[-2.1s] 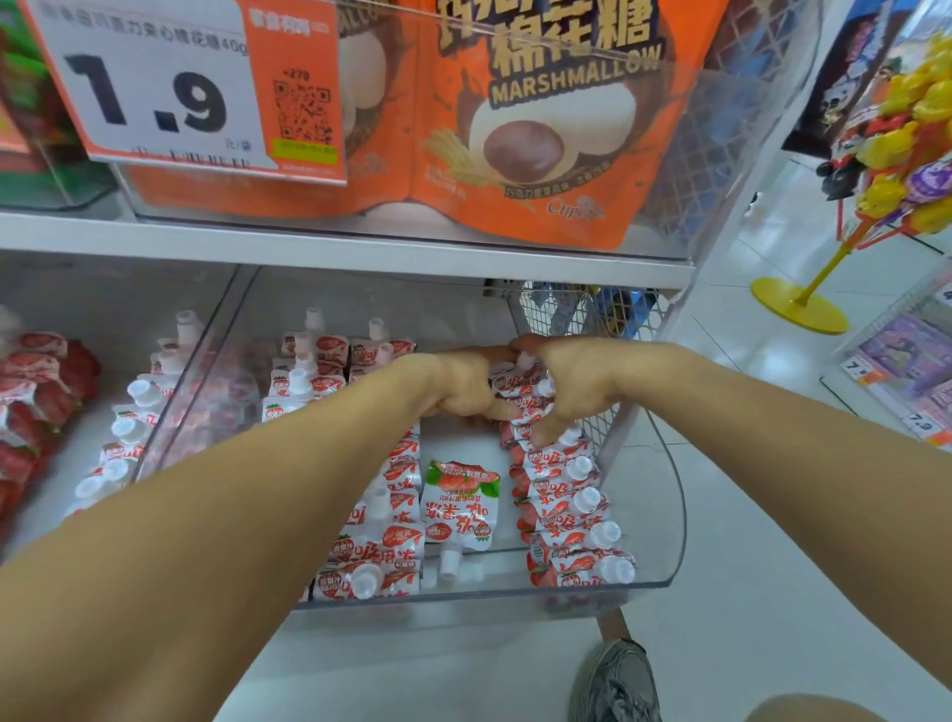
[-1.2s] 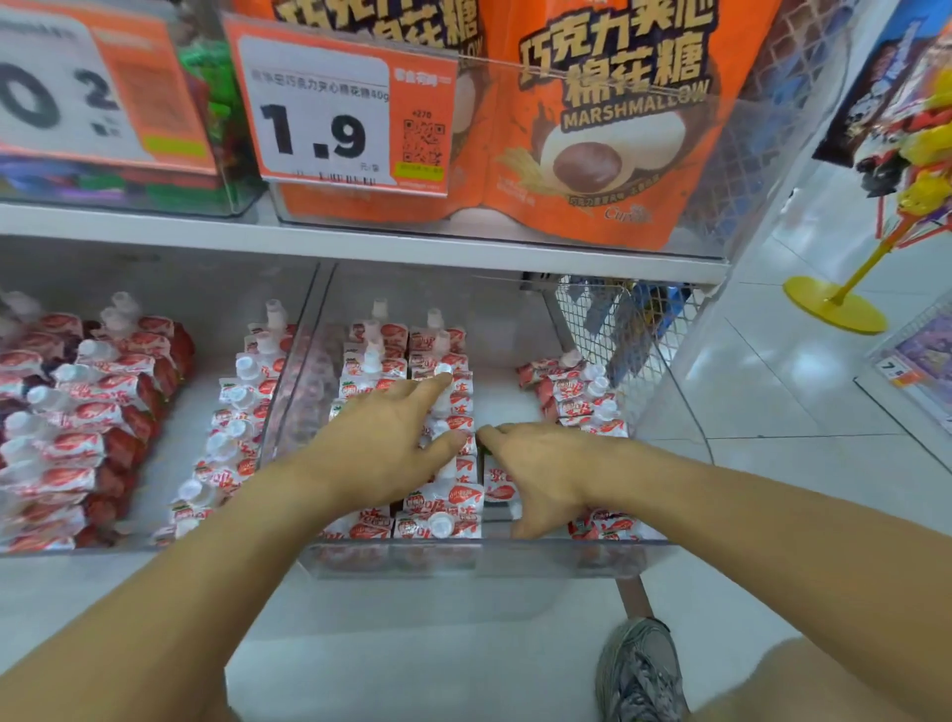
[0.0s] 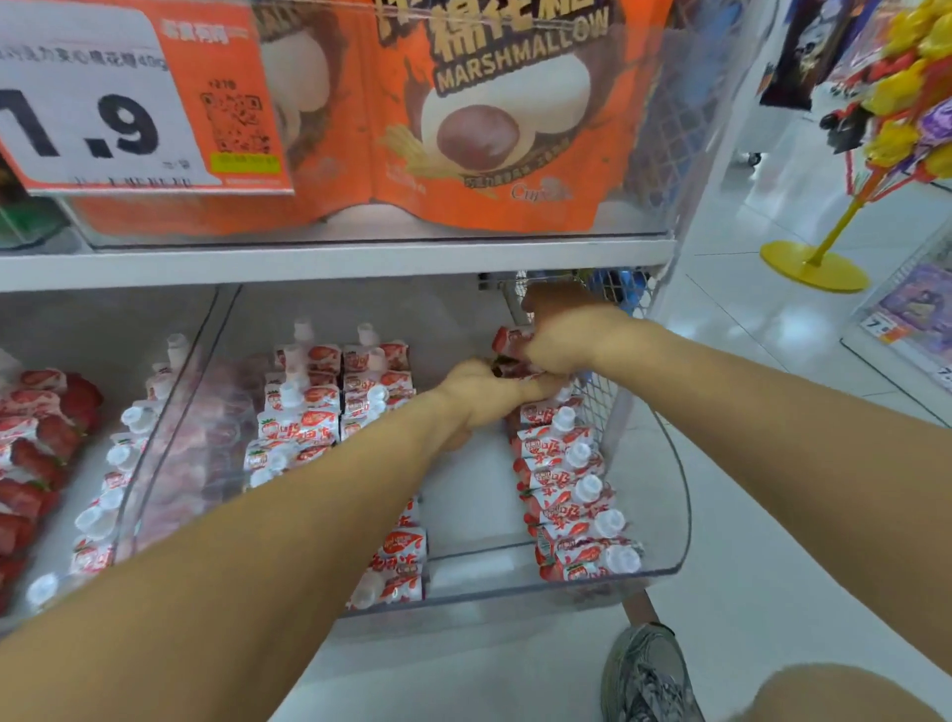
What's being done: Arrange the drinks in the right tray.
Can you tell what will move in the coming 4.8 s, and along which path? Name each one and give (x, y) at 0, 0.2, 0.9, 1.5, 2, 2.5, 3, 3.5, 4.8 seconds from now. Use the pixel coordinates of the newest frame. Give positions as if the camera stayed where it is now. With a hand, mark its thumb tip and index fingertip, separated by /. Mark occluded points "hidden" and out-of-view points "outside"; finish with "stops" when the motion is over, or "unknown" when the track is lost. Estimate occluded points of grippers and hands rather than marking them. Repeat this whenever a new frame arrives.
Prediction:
left hand: (566, 387)/(540, 380) (572, 377)/(537, 379) (539, 393)/(516, 365) (551, 380)/(539, 368) (559, 342)/(542, 361) (535, 353)/(521, 323) (519, 365)/(506, 379) (534, 361)/(524, 389) (627, 479)/(604, 445)
right hand: (520, 342)/(524, 328) (537, 331)/(529, 324) (541, 351)/(525, 334) (581, 406)/(581, 363) (626, 408)/(617, 394) (629, 412)/(614, 390) (635, 412)/(621, 391) (632, 410)/(630, 381) (640, 513)/(608, 448)

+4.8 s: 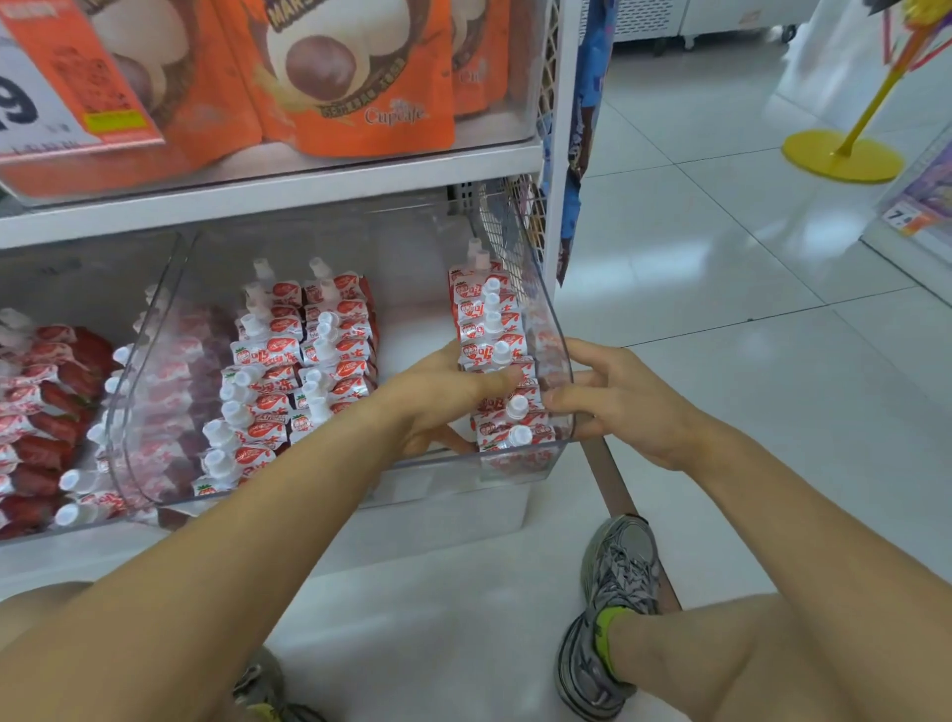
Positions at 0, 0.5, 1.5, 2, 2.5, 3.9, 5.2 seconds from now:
row of red and white drink pouches: (336, 365) (336, 365) (335, 378) (348, 380) (356, 379) (372, 374) (387, 383)
left hand: (529, 375)/(514, 348) (352, 352)/(324, 321) (327, 461)/(331, 397) (360, 461)/(345, 367) (370, 380)/(344, 354) (383, 355)/(383, 361) (376, 311)/(331, 301)
right hand: (541, 402)/(516, 350) (540, 293)/(564, 258) (319, 472)/(317, 380) (329, 468)/(357, 361) (344, 448)/(364, 391) (339, 457)/(354, 362) (346, 384)/(352, 318)

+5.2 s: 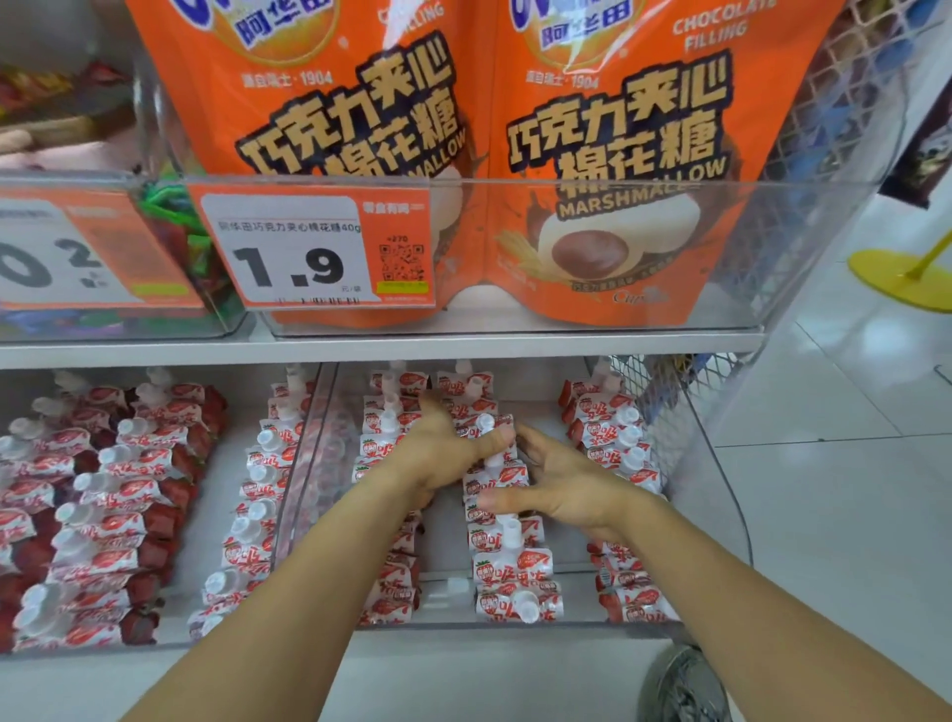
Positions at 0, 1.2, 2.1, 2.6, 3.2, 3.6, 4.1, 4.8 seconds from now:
row of red and white drink pouches: (498, 491) (506, 492) (508, 482) (506, 477) (509, 481) (506, 482) (505, 490) (496, 465)
left hand: (513, 426)/(454, 398) (507, 392)/(472, 374) (509, 443)/(473, 426) (525, 480)/(471, 459) (529, 503)/(493, 476) (512, 421)/(466, 422) (506, 377)/(492, 380) (323, 492)/(314, 434)
right hand: (483, 505)/(489, 430) (515, 387)/(518, 372) (518, 447)/(539, 434) (507, 479)/(492, 498) (501, 483)/(502, 492) (524, 419)/(542, 419) (514, 381)/(514, 380) (363, 393)/(407, 391)

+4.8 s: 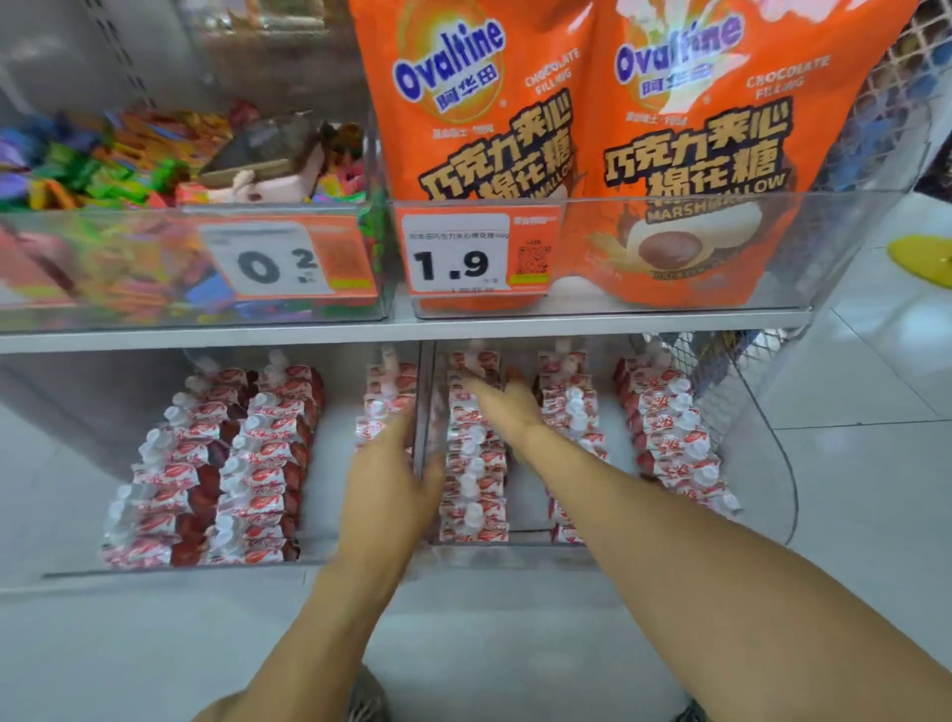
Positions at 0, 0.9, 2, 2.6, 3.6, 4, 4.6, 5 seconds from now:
row of red and white drink pouches: (574, 435) (574, 435) (574, 435) (574, 435) (560, 440) (557, 440) (553, 447) (554, 448)
left hand: (438, 446)/(427, 401) (422, 450)/(413, 387) (422, 451)/(415, 389) (421, 446)/(414, 384) (604, 521)/(584, 502) (596, 464)/(541, 451) (562, 379)/(527, 390) (563, 351)/(524, 351)
right hand: (455, 370)/(484, 370) (443, 375)/(470, 370) (462, 428)/(463, 456) (460, 394)/(478, 398) (583, 517)/(567, 487) (576, 453)/(587, 434) (566, 380)/(574, 383) (564, 339)/(560, 343)

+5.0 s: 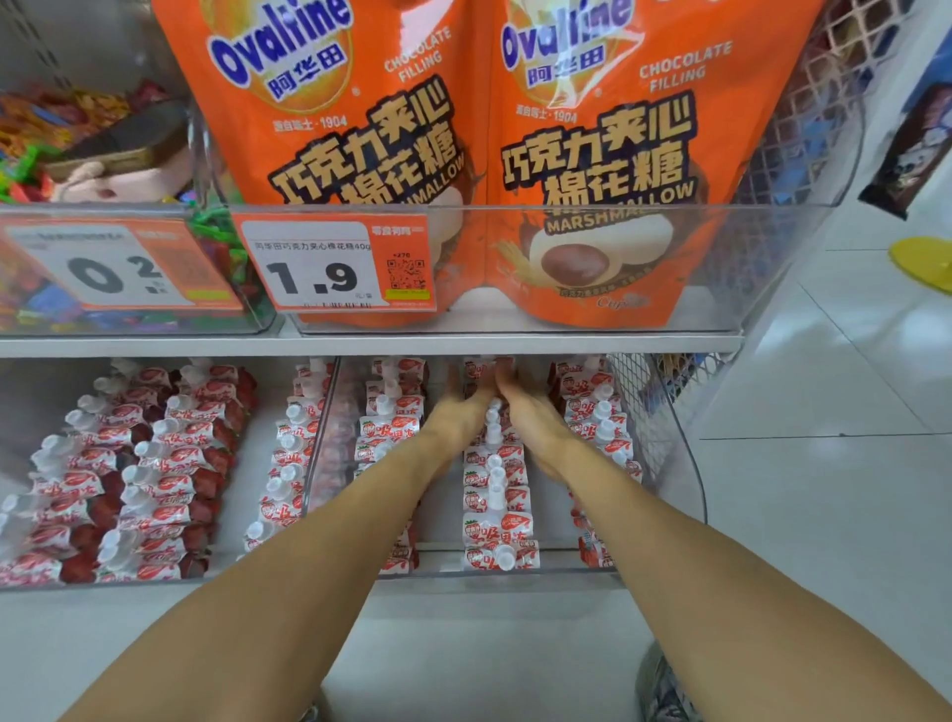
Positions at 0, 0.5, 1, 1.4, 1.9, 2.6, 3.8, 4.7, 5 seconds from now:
row of red and white drink pouches: (178, 469) (178, 469) (178, 469) (178, 469) (178, 469) (178, 469) (178, 469) (182, 459) (202, 458)
left hand: (500, 361)/(467, 358) (498, 373)/(464, 358) (319, 529)/(305, 554) (239, 504)/(253, 493) (270, 489)/(289, 460) (281, 367)/(290, 376) (281, 457)/(291, 486) (112, 464)/(129, 512) (142, 475)/(171, 485)
right hand: (497, 351)/(505, 351) (495, 365)/(503, 356) (375, 606)/(373, 561) (230, 514)/(217, 483) (238, 534)/(281, 413) (282, 503)/(305, 385) (314, 510)/(299, 393) (47, 561)/(161, 441) (103, 575)/(210, 455)

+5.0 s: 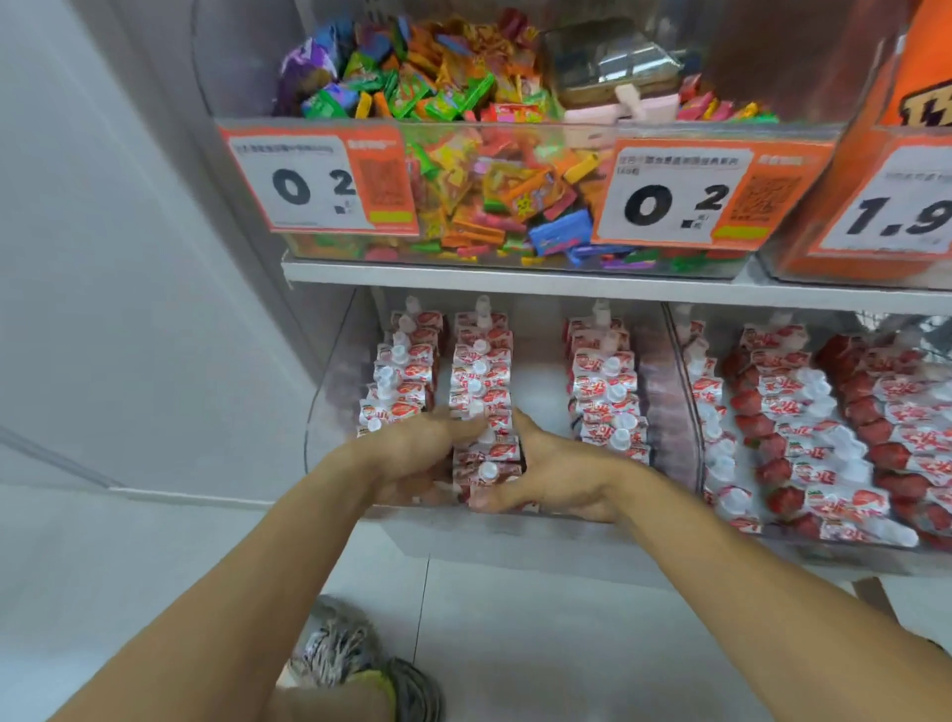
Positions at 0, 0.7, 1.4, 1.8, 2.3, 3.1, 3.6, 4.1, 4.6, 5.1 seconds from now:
row of red and white drink pouches: (482, 405) (488, 414) (492, 419) (493, 416) (500, 422) stops
left hand: (492, 415)/(506, 428) (511, 426)/(496, 407) (476, 359)/(462, 350) (478, 318)/(460, 310) (489, 322)/(469, 306) (485, 342)/(466, 341) (480, 378)/(458, 374) (488, 410)/(479, 402) (489, 361)/(456, 354) (495, 314)/(477, 315)
right hand: (469, 505)/(501, 403) (477, 496)/(484, 395) (494, 363)/(507, 345) (499, 321)/(510, 311) (493, 318)/(521, 306) (491, 342)/(519, 329) (486, 385)/(526, 367) (482, 430)/(531, 400) (501, 384)/(545, 374) (514, 339)/(534, 328)

